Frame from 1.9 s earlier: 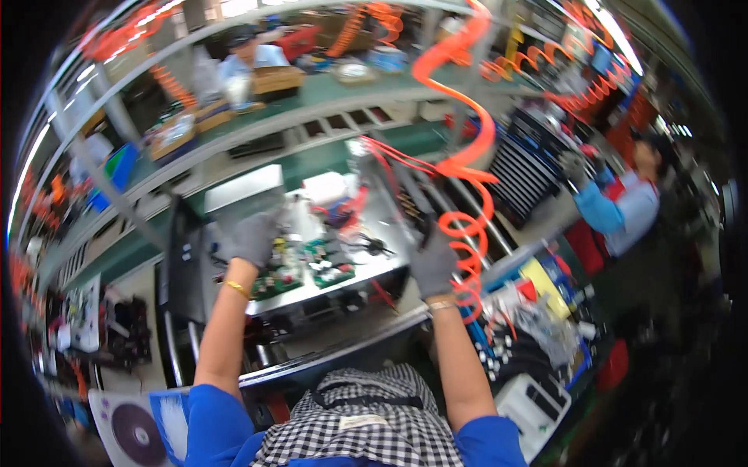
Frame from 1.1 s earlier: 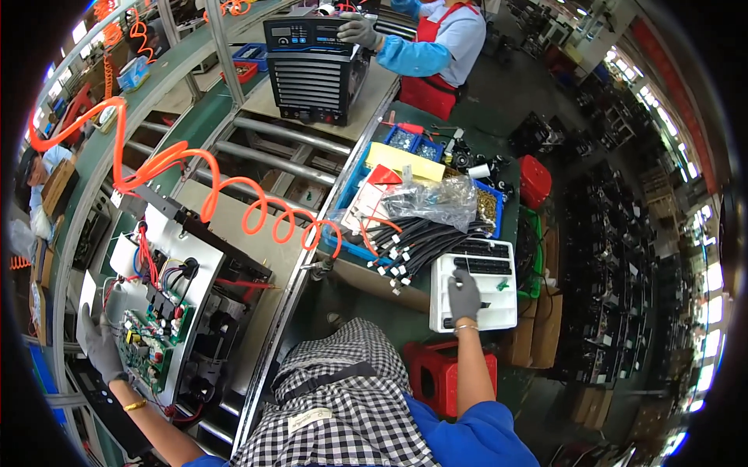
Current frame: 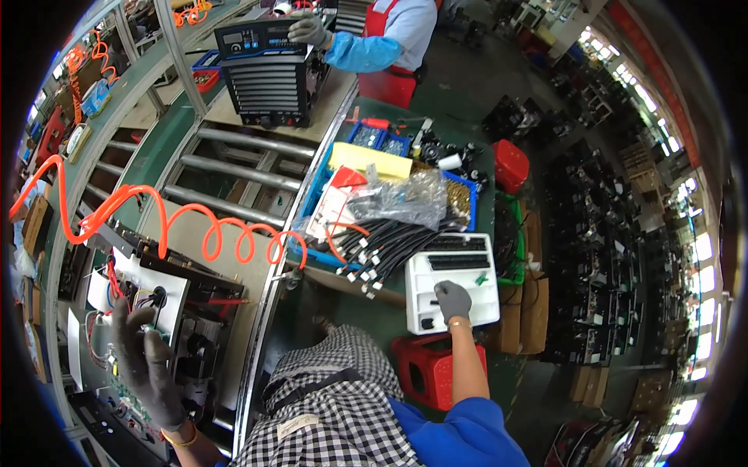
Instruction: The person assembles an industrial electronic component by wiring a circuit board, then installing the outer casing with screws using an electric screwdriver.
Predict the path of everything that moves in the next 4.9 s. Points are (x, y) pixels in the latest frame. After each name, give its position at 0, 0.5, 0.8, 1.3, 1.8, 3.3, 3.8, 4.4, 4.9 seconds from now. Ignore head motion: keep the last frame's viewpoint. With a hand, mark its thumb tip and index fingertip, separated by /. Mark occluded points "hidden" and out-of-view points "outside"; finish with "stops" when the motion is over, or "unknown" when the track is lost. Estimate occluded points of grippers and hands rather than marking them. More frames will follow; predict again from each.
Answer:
white cable tie: hidden hidden (205, 359) (102, 326) (89, 314) (90, 328) (90, 328) (86, 307) (87, 300)
white cable tie: hidden hidden (229, 330) (88, 334) hidden hidden hidden hidden hidden
left hand: (150, 333)/(123, 298) (258, 319)/(259, 287) (156, 362)/(161, 335) (88, 346)/(87, 344) (97, 331)/(96, 330) (91, 335)/(92, 331) (93, 335)/(92, 331) (91, 319)/(87, 317) (101, 311)/(104, 313)
right hand: (436, 288)/(438, 288) (282, 337)/(274, 331) (239, 349)/(239, 346) (129, 324)/(136, 322) (84, 298)/(85, 298) (96, 329)/(87, 322) (96, 330)/(91, 324) (83, 298)/(82, 292) (75, 294)/(75, 290)

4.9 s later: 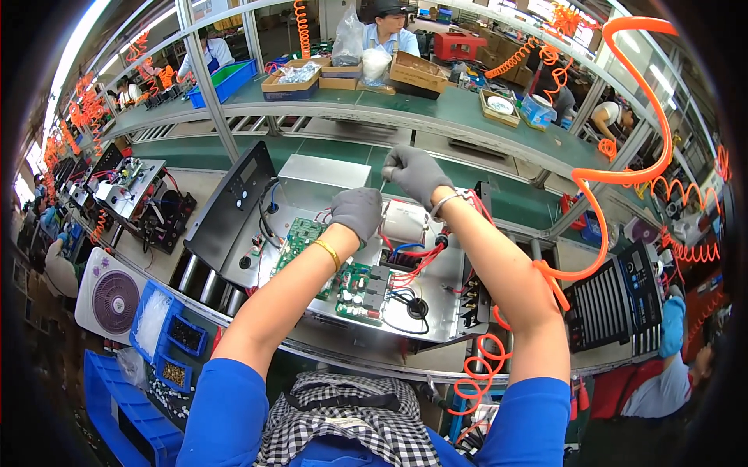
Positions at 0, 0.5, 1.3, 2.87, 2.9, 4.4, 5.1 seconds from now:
white cable tie: hidden hidden hidden (355, 200) (355, 200) (345, 195) (343, 190)
left hand: (373, 205)/(371, 206) (371, 207)/(366, 206) (347, 201)/(334, 185) (342, 211)/(344, 196) (342, 212)/(344, 195) (338, 204)/(347, 206) (346, 201)/(352, 201)
right hand: (388, 175)/(391, 171) (380, 179)/(382, 180) (371, 163)/(370, 164) (356, 197)/(361, 197) (356, 196)/(361, 197) (360, 200)/(353, 186) (355, 223)/(348, 216)

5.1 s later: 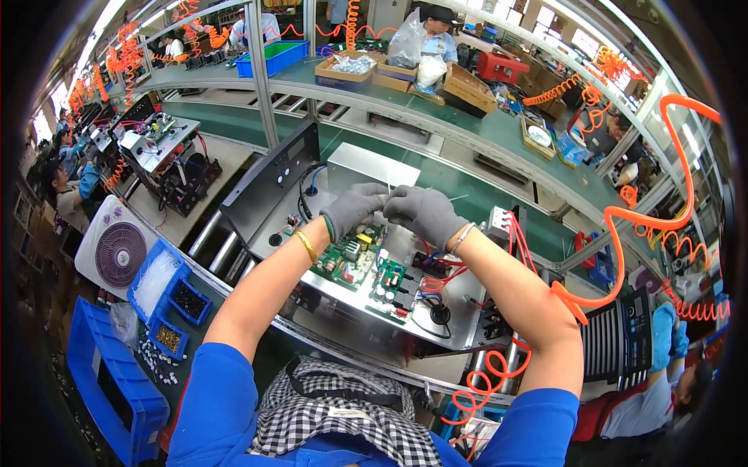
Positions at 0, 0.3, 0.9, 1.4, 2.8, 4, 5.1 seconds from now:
white cable tie: (388, 187) (385, 188) (392, 199) (399, 203) (407, 202) hidden hidden
left hand: (388, 198)/(393, 199) (387, 197)/(392, 194) (389, 202)/(392, 200) (391, 208)/(394, 206) (364, 220)/(360, 214) (311, 266)/(308, 245) (175, 262)/(175, 262)
right hand: (394, 221)/(389, 213) (393, 209)/(389, 200) (393, 216)/(394, 195) (397, 206)/(400, 198) (402, 180)/(401, 181) (296, 247)/(302, 242) (277, 346)/(281, 350)

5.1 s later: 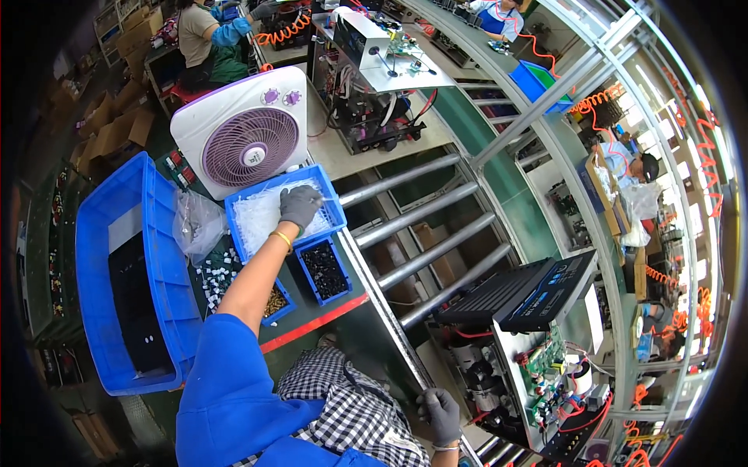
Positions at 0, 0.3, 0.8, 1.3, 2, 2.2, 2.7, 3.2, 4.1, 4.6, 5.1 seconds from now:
small bunch of white cable ties: (318, 201) (273, 168) (385, 236) (490, 367) (512, 337) (511, 333) (510, 341) (497, 353) (475, 378) (497, 355) (508, 349)
white cable tie: hidden hidden hidden (495, 391) (504, 398) (505, 392) (504, 376) (502, 359) (503, 365) (505, 366) (512, 367)
left hand: (317, 202)/(314, 199) (277, 166)/(281, 165) (384, 250)/(387, 249) (489, 377)/(491, 364) (515, 349)/(518, 331) (512, 345)/(514, 328) (513, 354)/(510, 337) (507, 362)/(499, 366) (505, 355)/(503, 358) (508, 365)/(500, 364) (517, 358)/(515, 348)
right hand: (429, 394)/(424, 395) (420, 385)/(415, 387) (437, 373)/(435, 368) (498, 405)/(496, 399) (515, 401)/(510, 401) (515, 396)/(508, 395) (513, 381)/(509, 378) (508, 359)/(508, 363) (510, 376)/(512, 375) (505, 379)/(508, 376) (524, 382)/(519, 376)

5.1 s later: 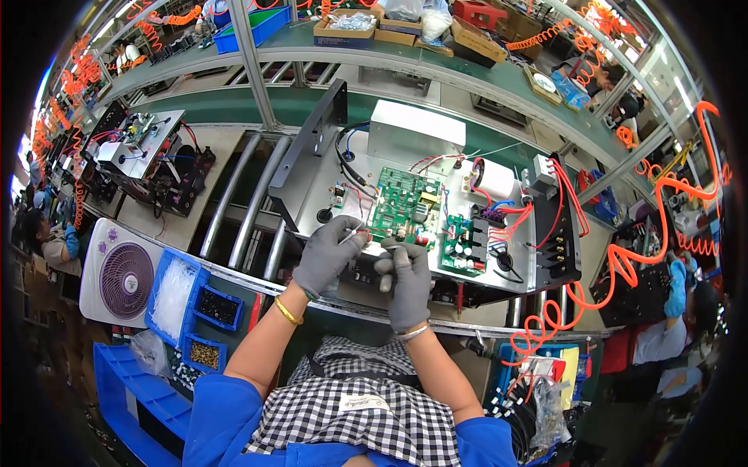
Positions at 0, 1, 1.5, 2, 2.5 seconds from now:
small bunch of white cable ties: (348, 237) (358, 283) (482, 310) (496, 293) (492, 303)
white cable tie: (374, 248) (358, 267) stops
white cable tie: hidden hidden (524, 314) (556, 323) (529, 318)
left hand: (365, 237)/(362, 229) (357, 277)/(364, 247) (483, 309)/(492, 277) (495, 265)/(495, 259) (506, 299)/(497, 293)
right hand: (401, 249)/(394, 248) (376, 281)/(376, 256) (558, 318)/(545, 315) (571, 323)/(558, 321) (561, 334)/(559, 328)

